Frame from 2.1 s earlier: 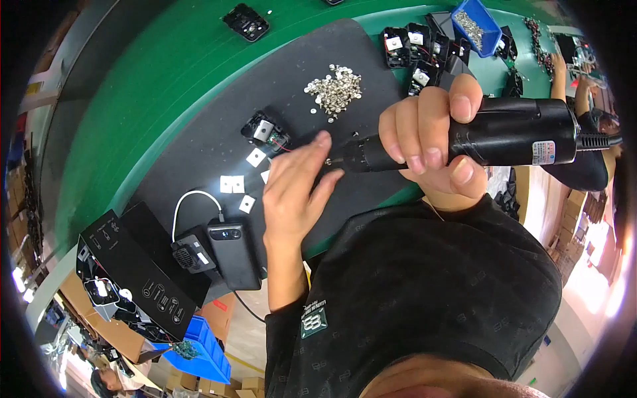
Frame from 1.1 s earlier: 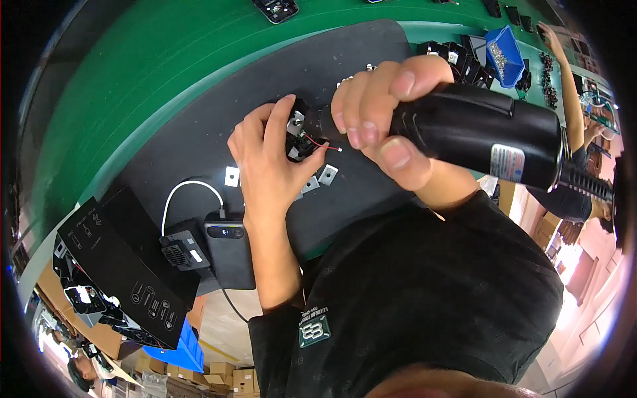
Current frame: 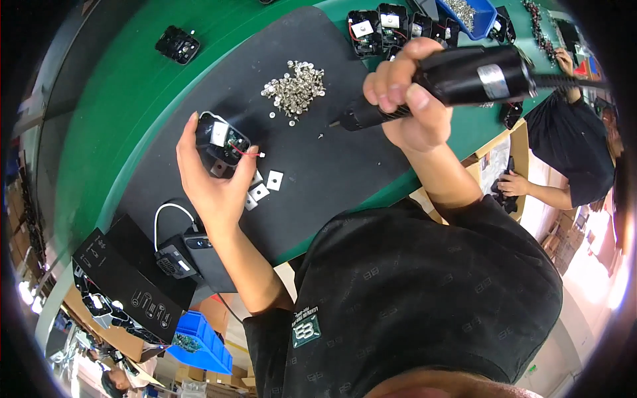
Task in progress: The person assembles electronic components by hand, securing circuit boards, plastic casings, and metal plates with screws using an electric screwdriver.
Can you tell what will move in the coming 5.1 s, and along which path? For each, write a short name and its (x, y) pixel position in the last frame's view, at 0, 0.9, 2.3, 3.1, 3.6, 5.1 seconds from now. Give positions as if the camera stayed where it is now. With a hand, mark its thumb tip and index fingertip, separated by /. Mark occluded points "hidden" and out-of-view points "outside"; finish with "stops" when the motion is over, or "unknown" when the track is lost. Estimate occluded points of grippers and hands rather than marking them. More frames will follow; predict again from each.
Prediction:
black electric screwdriver: (438, 88) (508, 125) (467, 92) (464, 90) (448, 125) (347, 129)
black plastic casing with circuit board: (222, 139) (388, 34) (395, 32) stops
black plastic casing with circuit board: (177, 45) (177, 45) (159, 68) (235, 148) (235, 144) (239, 151)
square metal plate with hole: hidden hidden (157, 70) (235, 143) stops
left hand: (250, 150)/(199, 116) (393, 65)/outside (153, 75)/(145, 75) (224, 147)/(217, 130) (314, 165)/(299, 140) (269, 171)/(223, 121)
right hand: (416, 99)/(407, 39) (513, 165)/(514, 109) (461, 142)/(469, 79) (486, 131)/(484, 72) (502, 178)/(516, 100) (428, 191)/(403, 68)

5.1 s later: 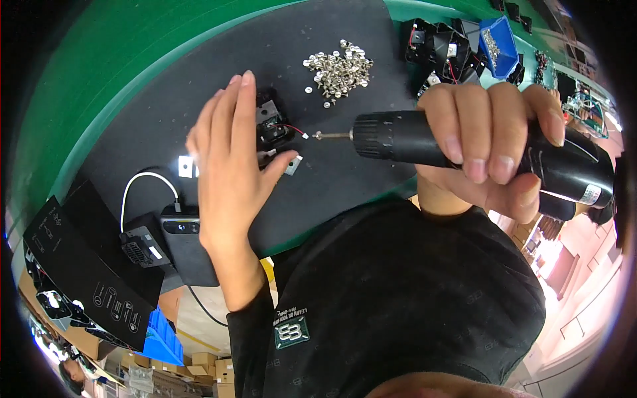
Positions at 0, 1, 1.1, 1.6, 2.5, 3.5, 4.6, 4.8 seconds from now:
black electric screwdriver: (478, 147) (406, 107) (408, 114) (525, 139) (520, 163) (468, 132) (492, 113) (489, 112)
black plastic casing with circuit board: (267, 121) (281, 124) (279, 123) (283, 115) (471, 60) hidden (470, 62) (470, 62)
black plastic casing with circuit board: outside outside outside outside outside outside outside (178, 5)
square metal plate with hole: (267, 110) hidden hidden (282, 104) hidden hidden hidden hidden
square metal plate with hole: hidden hidden hidden hidden (310, 109) (226, 147) (183, 4) outside
left hand: (282, 152)/(255, 80) (295, 142)/(284, 82) (295, 141)/(282, 81) (297, 136)/(281, 73) (452, 64)/(483, 31) (230, 151)/(214, 142) (178, 11)/(159, 19) outside
right hand: (528, 216)/(563, 144) (400, 163)/(440, 110) (394, 170)/(429, 117) (551, 201)/(589, 151) (518, 189)/(531, 157) (477, 171)/(503, 103) (498, 149)/(507, 101) (478, 152)/(500, 98)

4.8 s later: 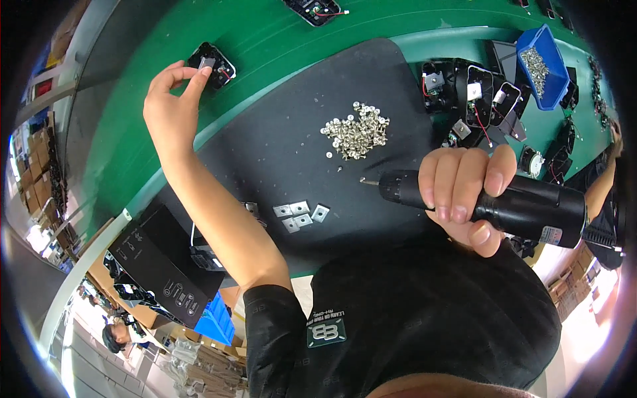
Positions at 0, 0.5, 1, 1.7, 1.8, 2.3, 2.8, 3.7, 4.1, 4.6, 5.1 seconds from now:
black electric screwdriver: (483, 201) (488, 211) (481, 253) (464, 286) (463, 286) (455, 287) (452, 278) (431, 265) (426, 262) (369, 259) (341, 244)
black plastic casing with circuit board: (212, 66) (220, 113) (301, 189) (301, 189) (301, 189) (301, 189) (301, 189) (301, 189) (301, 189) (309, 182) (313, 183)
square metal plate with hole: (206, 65) (220, 103) (252, 135) (299, 183) (299, 183) (299, 183) (299, 183) (299, 183) (299, 183) (306, 177) (309, 177)
small silver screw: (362, 180) (368, 190) (356, 237) (348, 256) (347, 240) (342, 273) (339, 266) (330, 254) (329, 247) (277, 228) (263, 218)
left hand: (203, 68)/(191, 72) (208, 106)/(198, 97) (337, 220)/(325, 190) (360, 233)/(347, 232) (358, 235)/(342, 239) (365, 251)/(340, 259) (363, 248)/(341, 251) (345, 240)/(336, 240) (346, 233)/(341, 222) (325, 206)/(286, 160) (325, 202)/(296, 160)
right hand: (461, 243)/(497, 186) (472, 256)/(495, 200) (506, 301)/(537, 255) (488, 333)/(518, 303) (490, 332)/(517, 303) (492, 332)/(512, 305) (489, 321)/(508, 295) (469, 317)/(475, 294) (464, 312)/(466, 293) (403, 300)/(396, 270) (367, 274)/(347, 236)

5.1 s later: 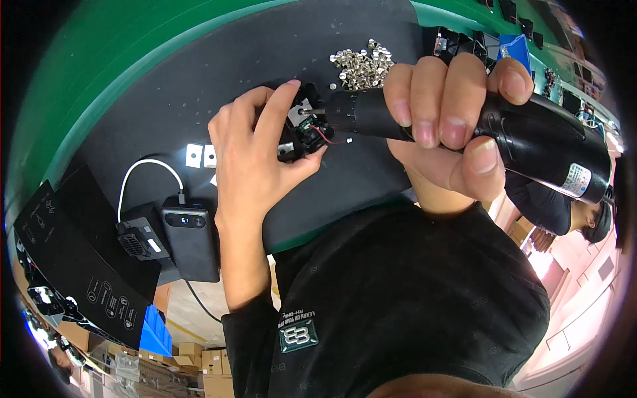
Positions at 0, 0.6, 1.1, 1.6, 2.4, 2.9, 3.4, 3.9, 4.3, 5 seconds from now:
black electric screwdriver: (468, 127) (494, 172) (552, 185) (548, 199) (537, 185) (508, 130) (501, 124) (515, 122) (506, 124) (492, 84)
black plastic casing with circuit board: (303, 119) (305, 120) (410, 121) (527, 91) hidden hidden hidden hidden hidden hidden
square metal plate with hole: (301, 111) (303, 110) (435, 83) (530, 85) hidden hidden hidden hidden hidden hidden
square metal plate with hole: hidden hidden hidden hidden hidden (260, 155) (272, 141) (209, 49) outside outside
left hand: (308, 150)/(291, 85) (311, 147)/(301, 86) (390, 144)/(415, 85) (522, 88)/(553, 73) (500, 96)/(511, 69) (266, 170)/(255, 142) (265, 156)/(257, 145) (206, 59)/(197, 60) outside outside
right hand: (484, 171)/(532, 88) (412, 194)/(473, 152) (574, 237)/(593, 219) (549, 241)/(572, 224) (550, 226)/(570, 202) (516, 160)/(539, 102) (495, 157)/(513, 92) (515, 165)/(527, 100) (488, 153)/(502, 96) (481, 103)/(489, 39)

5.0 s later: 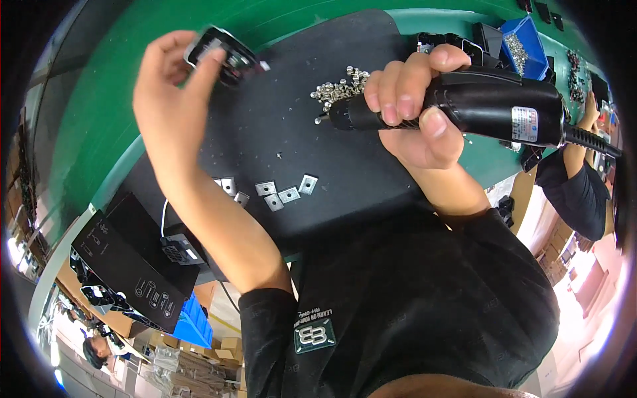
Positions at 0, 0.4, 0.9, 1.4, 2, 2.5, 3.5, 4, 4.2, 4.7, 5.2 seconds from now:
black electric screwdriver: (448, 105) (482, 148) (500, 164) (501, 192) (501, 210) (489, 213) (436, 153) (415, 174) (481, 143) (555, 211) (538, 190)
black plastic casing with circuit board: (223, 58) (300, 134) (295, 133) (299, 137) (299, 137) (299, 137) (308, 138) (306, 134) (304, 134) (412, 8) (468, 29)
square metal plate with hole: (212, 49) (292, 130) (293, 127) (296, 131) (296, 131) (296, 131) (304, 127) (304, 125) (331, 88) outside (469, 27)
small silver screw: (317, 120) (344, 140) (369, 150) (369, 174) (367, 207) (355, 201) (287, 154) hidden hidden hidden hidden
left hand: (219, 51)/(193, 38) (291, 134)/(278, 125) (293, 133)/(276, 113) (353, 173)/(352, 155) (347, 206)/(349, 185) (336, 201)/(346, 179) (311, 156)/(293, 105) (315, 158)/(300, 105) (316, 153)/(293, 102) (409, 36)/outside (444, 35)/(491, 12)
right hand: (436, 131)/(440, 48) (507, 191)/(530, 100) (531, 212)/(564, 137) (537, 252)/(571, 191) (559, 283)/(591, 231) (545, 289)/(583, 256) (438, 181)/(462, 84) (372, 205)/(408, 153) (351, 171)/(384, 101) (530, 237)/(558, 203) (521, 219)/(540, 180)

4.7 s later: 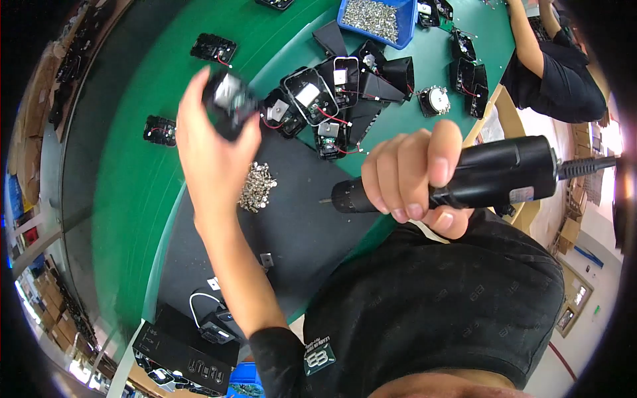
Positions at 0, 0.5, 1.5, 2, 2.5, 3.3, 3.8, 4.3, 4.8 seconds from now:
black electric screwdriver: (448, 181) (415, 171) (260, 159) (307, 192) (327, 173) (348, 177) (360, 242) (338, 250) (279, 239)
black plastic casing with circuit board: (230, 100) (294, 58) (288, 56) stops
black plastic casing with circuit board: (161, 130) (161, 130) (161, 130) (161, 130) (155, 158) (224, 237) stops
square metal plate with hole: (227, 91) (296, 53) (289, 52) stops
square metal plate with hole: (267, 260) (267, 260) (274, 258) (154, 168) (155, 159) (222, 229) (224, 235) stops
left hand: (249, 119)/(208, 77) (282, 83)/(291, 25) (276, 261)/(265, 260) (156, 173)/(151, 176) (156, 159)/(150, 161) (219, 236)/(198, 225) (283, 242)/(264, 233) (284, 246)/(272, 245) (263, 244)/(197, 235)
right hand: (428, 233)/(436, 175) (414, 216)/(408, 160) (251, 169)/(224, 111) (319, 228)/(303, 161) (321, 213)/(313, 157) (353, 208)/(332, 129) (411, 260)/(386, 181) (392, 276)/(360, 231) (314, 258)/(263, 219)

